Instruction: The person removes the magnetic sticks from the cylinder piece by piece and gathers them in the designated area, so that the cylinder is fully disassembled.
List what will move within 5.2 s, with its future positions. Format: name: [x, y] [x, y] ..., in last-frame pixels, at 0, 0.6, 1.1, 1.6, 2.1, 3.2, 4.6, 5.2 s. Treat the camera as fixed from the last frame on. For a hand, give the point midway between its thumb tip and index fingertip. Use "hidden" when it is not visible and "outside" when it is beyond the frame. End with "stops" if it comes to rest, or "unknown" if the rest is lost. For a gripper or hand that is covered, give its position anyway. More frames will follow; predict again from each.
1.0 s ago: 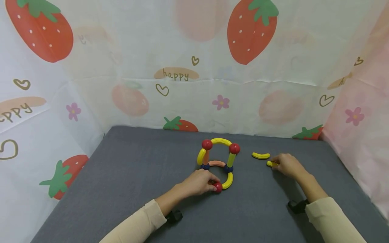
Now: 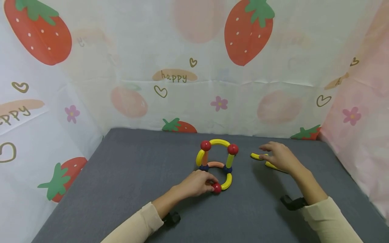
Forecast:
curved yellow magnetic stick: [199, 157] [199, 157] [199, 157] [200, 155] [202, 156] [200, 158] [178, 154] [142, 155]
left hand: [213, 182] [197, 173] [196, 153] [200, 154] [201, 155] [200, 155] [179, 149] [146, 149]
right hand: [252, 151] [234, 141] [211, 142] [201, 147] stops

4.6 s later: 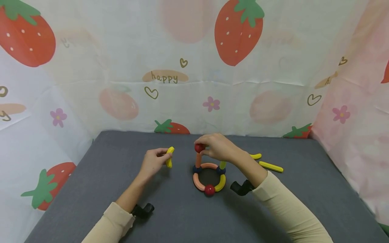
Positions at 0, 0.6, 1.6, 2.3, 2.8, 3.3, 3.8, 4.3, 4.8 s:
curved yellow magnetic stick: [170, 157] [134, 159] [116, 171] stops
left hand: [171, 151] [138, 151] [120, 162] [156, 144] [190, 141] [201, 143] stops
right hand: [195, 148] [195, 148] [202, 144] [209, 142] [208, 142] stops

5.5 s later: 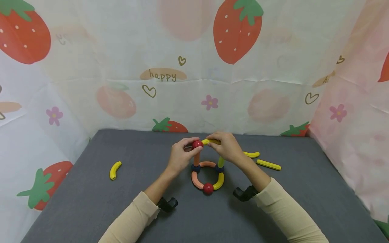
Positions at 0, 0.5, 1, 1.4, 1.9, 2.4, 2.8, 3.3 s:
right hand: [204, 142] [202, 141] [203, 140] [204, 139] [206, 140] [207, 135] stops

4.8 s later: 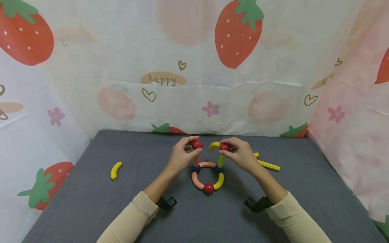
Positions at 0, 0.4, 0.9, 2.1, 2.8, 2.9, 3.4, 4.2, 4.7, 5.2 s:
curved yellow magnetic stick: [214, 144] [214, 144] [212, 150] [217, 164] [218, 171] [219, 172] [207, 178] [160, 166] [132, 166] [125, 174]
left hand: [198, 141] [193, 143] [207, 155] [215, 157] [215, 164] [215, 165] [206, 172] [161, 159] [134, 161] [126, 167]

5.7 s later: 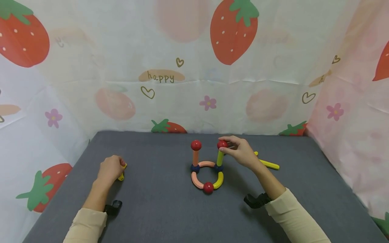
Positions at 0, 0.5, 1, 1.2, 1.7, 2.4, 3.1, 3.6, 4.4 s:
red magnetic ball: [222, 145] [222, 145] [222, 145] [222, 145] [223, 146] [222, 146] [229, 135] [233, 138] [227, 147]
left hand: [127, 164] [161, 168] [202, 169] [211, 164] [216, 152] [220, 149] stops
right hand: [215, 143] [216, 143] [216, 143] [216, 143] [216, 144] [216, 144] [223, 132] [225, 136] [221, 144]

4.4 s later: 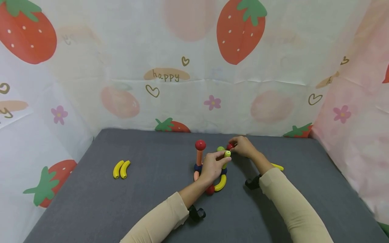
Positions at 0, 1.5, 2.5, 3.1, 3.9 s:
left hand: [225, 152] [224, 150] [211, 160] [194, 149] [200, 149]
right hand: [225, 144] [227, 143] [228, 141] [210, 135] [195, 144]

